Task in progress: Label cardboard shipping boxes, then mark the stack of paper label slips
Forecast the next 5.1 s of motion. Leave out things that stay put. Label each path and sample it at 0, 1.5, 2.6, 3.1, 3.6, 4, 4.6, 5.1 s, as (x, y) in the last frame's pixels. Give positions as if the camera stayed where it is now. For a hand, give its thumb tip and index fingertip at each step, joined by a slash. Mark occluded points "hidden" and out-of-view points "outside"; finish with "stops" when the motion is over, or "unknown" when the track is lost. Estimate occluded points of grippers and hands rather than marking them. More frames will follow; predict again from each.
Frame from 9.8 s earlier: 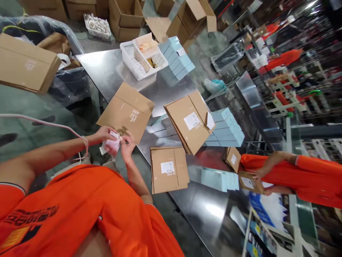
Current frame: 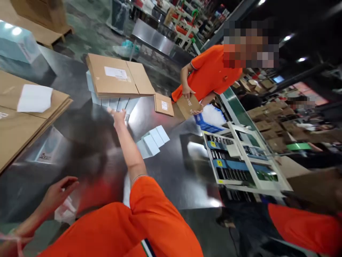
pink-white strip of label slips: (66, 209) (21, 227) outside hidden hidden hidden hidden hidden
left hand: (81, 182)/(77, 183) outside unknown

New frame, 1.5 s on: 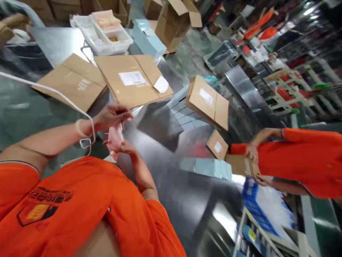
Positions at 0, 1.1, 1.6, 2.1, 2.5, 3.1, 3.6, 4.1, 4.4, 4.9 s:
pink-white strip of label slips: (115, 138) (20, 84) (24, 6) outside outside outside outside outside outside (17, 91)
small white backing paper piece: hidden hidden (26, 20) outside outside hidden hidden hidden hidden hidden
left hand: (130, 111)/(127, 119) outside outside unknown
right hand: (103, 146)/(103, 141) (4, 62)/(20, 76) outside/(44, 16) outside outside unknown

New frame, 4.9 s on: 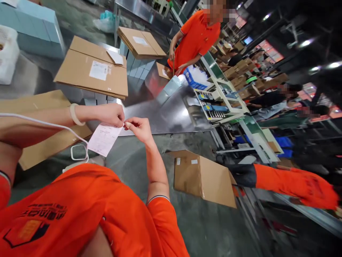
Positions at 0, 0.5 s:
pink-white strip of label slips: (105, 138) (127, 105)
left hand: (119, 125)/(116, 128) (136, 98)/(133, 101)
right hand: (121, 123)/(124, 126) (139, 93)/(140, 101)

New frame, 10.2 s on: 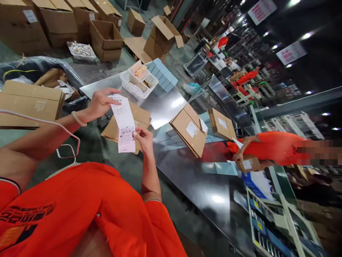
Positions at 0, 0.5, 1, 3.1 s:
pink-white strip of label slips: (125, 124) (140, 148) (144, 157) (137, 148)
left hand: (114, 102)/(120, 104) (138, 131)/(145, 126) (148, 142)/(146, 126) (127, 160)/(125, 152)
right hand: (131, 131)/(133, 131) (140, 157)/(146, 159) (145, 168)/(149, 167) (147, 142)/(149, 144)

